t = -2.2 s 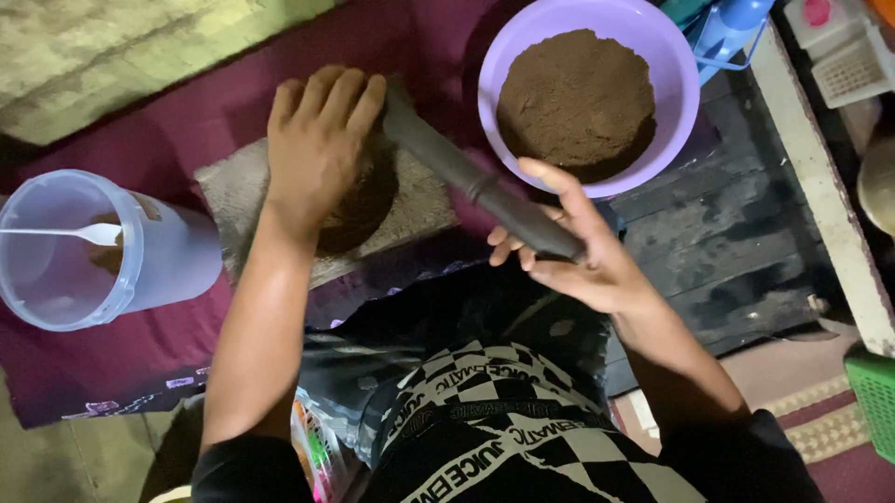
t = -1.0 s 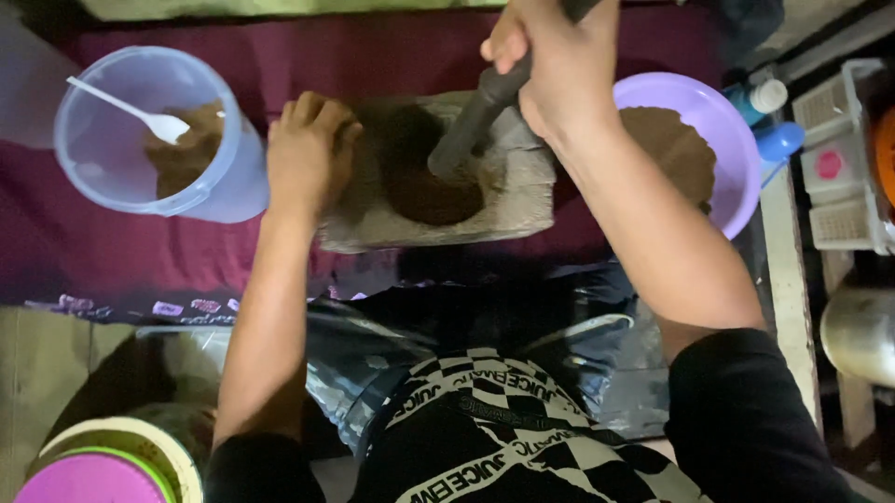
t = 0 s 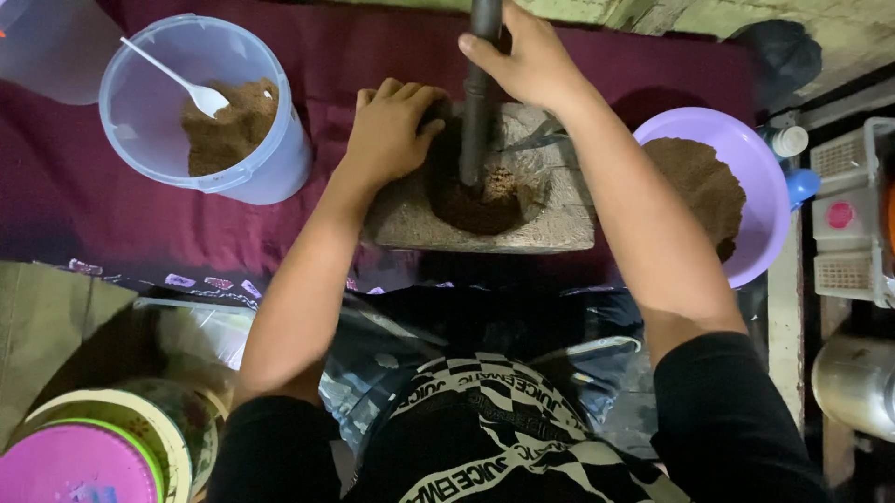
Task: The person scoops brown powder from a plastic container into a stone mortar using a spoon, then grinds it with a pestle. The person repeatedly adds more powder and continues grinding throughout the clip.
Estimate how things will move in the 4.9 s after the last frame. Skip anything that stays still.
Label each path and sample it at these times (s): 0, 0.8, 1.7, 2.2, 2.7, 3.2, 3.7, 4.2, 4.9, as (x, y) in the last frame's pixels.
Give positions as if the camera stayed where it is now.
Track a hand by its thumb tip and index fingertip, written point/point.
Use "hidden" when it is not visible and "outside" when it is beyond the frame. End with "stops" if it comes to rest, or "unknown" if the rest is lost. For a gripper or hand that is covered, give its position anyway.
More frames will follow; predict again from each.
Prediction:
dark stone pestle: (480, 77) (476, 83) (479, 67) (448, 68) (381, 127) (413, 147) (427, 151) (428, 176) (422, 178)
metal spoon: (531, 141) (530, 158) (568, 130) (570, 135) (573, 129) (572, 122) (566, 115) (568, 110) (581, 121)
left hand: (439, 124)/(443, 98) (441, 126)/(446, 95) (474, 80)/(463, 54) (475, 47)/(466, 49) (414, 84)/(390, 103) (435, 116)/(422, 140) (462, 115)/(448, 146) (459, 143)/(443, 171) (445, 148)/(423, 169)
right hand: (463, 39)/(486, 40) (529, 169)/(516, 165) (591, 131)/(585, 138) (596, 130)/(590, 134) (592, 127)/(577, 127) (593, 127)/(583, 125) (575, 136)/(560, 124) (565, 140)/(553, 110) (582, 125)/(580, 127)

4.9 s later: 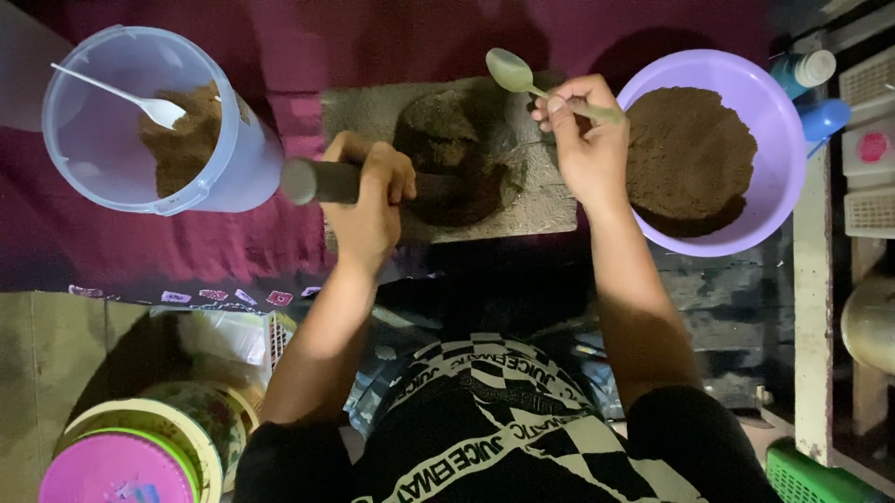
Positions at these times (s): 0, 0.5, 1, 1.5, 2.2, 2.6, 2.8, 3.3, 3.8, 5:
dark stone pestle: (371, 184) (363, 182) (347, 201) (403, 193) (393, 183) (382, 183) (379, 164) (372, 181) (358, 169) (403, 130)
left hand: (388, 150)/(368, 176) (379, 142)/(373, 172) (367, 156)/(349, 189) (440, 161)/(429, 195) (426, 141)/(411, 176) (407, 140)/(393, 173) (406, 133)/(404, 164) (418, 137)/(414, 182) (365, 124)/(357, 156) (450, 88)/(430, 126)
right hand: (550, 98)/(548, 100) (557, 105)/(540, 103) (553, 105)/(538, 103) (552, 108)/(535, 103) (570, 93)/(563, 88) (557, 103)/(556, 106) (556, 107)/(553, 101) (551, 113)/(550, 103) (549, 106)/(549, 106) (543, 111)/(549, 109)

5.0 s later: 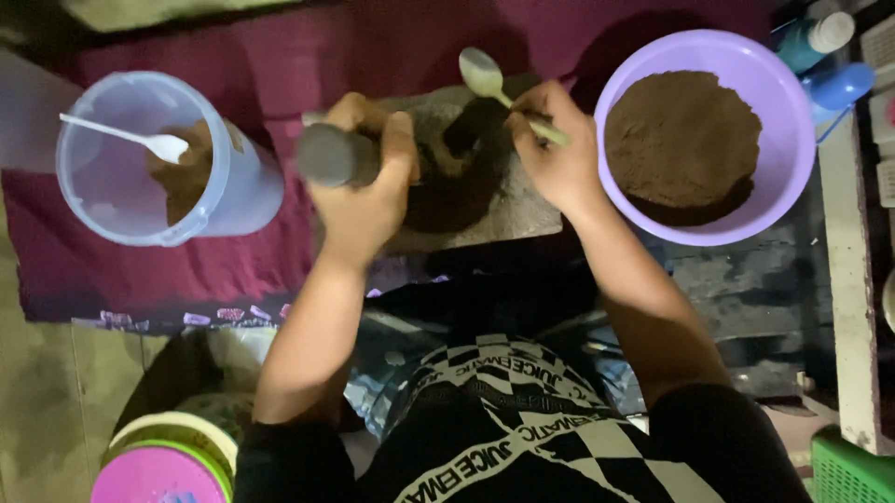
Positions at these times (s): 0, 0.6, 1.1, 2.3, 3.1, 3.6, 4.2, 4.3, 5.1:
dark stone pestle: (364, 156) (359, 200) (366, 185) (456, 192) (436, 167) (391, 167) (336, 191) (367, 172) (345, 154)
left hand: (405, 112)/(388, 150) (397, 167)/(382, 197) (394, 154)/(385, 180) (502, 165)/(478, 191) (476, 133)/(448, 161) (433, 128)/(425, 165) (381, 147)/(377, 184) (405, 138)/(390, 177) (371, 108)/(365, 142)
right hand: (517, 117)/(522, 115) (512, 116)/(517, 116) (514, 120)/(517, 118) (514, 113)/(523, 122) (515, 117)/(519, 117) (515, 124)/(517, 117) (504, 134)/(491, 128) (500, 137)/(487, 129) (494, 132)/(486, 131)

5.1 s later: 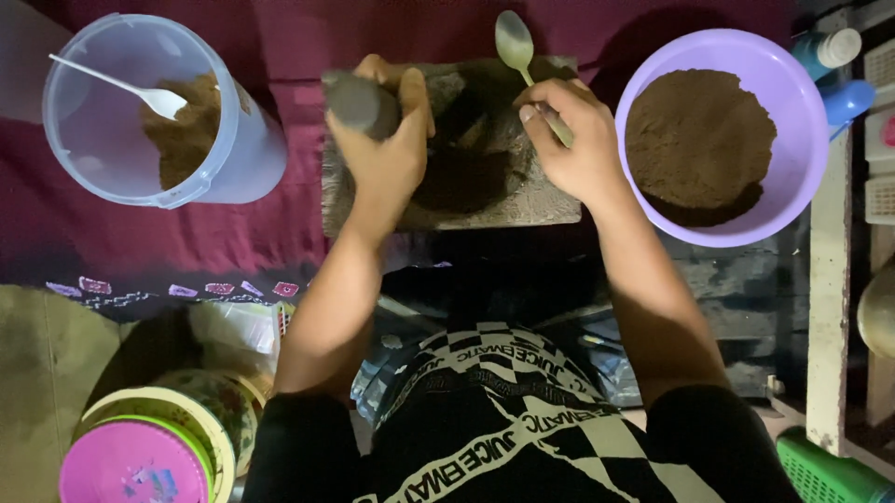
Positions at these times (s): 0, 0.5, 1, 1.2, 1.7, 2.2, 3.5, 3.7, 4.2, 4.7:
dark stone pestle: (380, 119) (418, 128) (439, 141) (418, 148) (389, 136) (360, 162) (368, 151) (423, 154) (391, 120) (406, 126)
left hand: (413, 71)/(404, 107) (457, 87)/(446, 120) (491, 99)/(478, 141) (472, 114)/(454, 153) (434, 106)/(415, 144) (404, 122)/(394, 149) (400, 101)/(400, 142) (472, 123)/(467, 164) (431, 76)/(415, 100) (460, 81)/(442, 123)

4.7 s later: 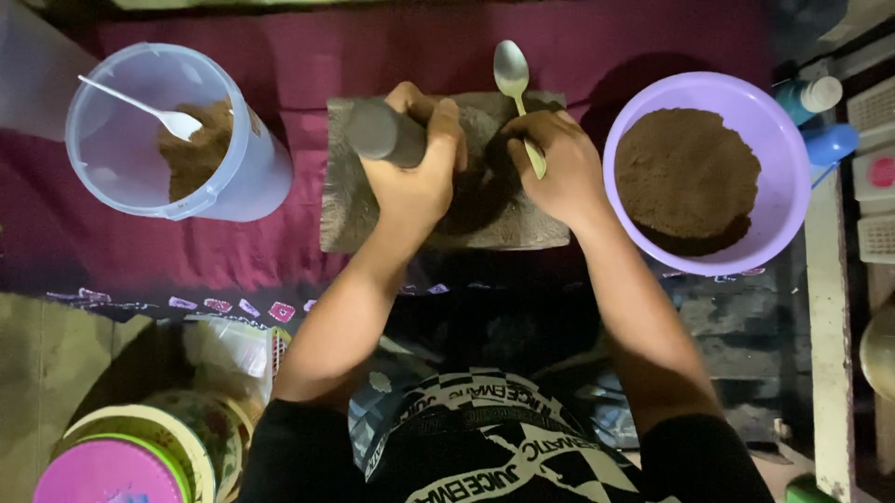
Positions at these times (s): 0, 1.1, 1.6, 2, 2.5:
dark stone pestle: (400, 141) (346, 175) (360, 177) (366, 156) (429, 164)
left hand: (450, 102)/(433, 139) (385, 135)/(381, 176) (411, 129)/(411, 164) (424, 122)/(401, 153) (482, 138)/(469, 174)

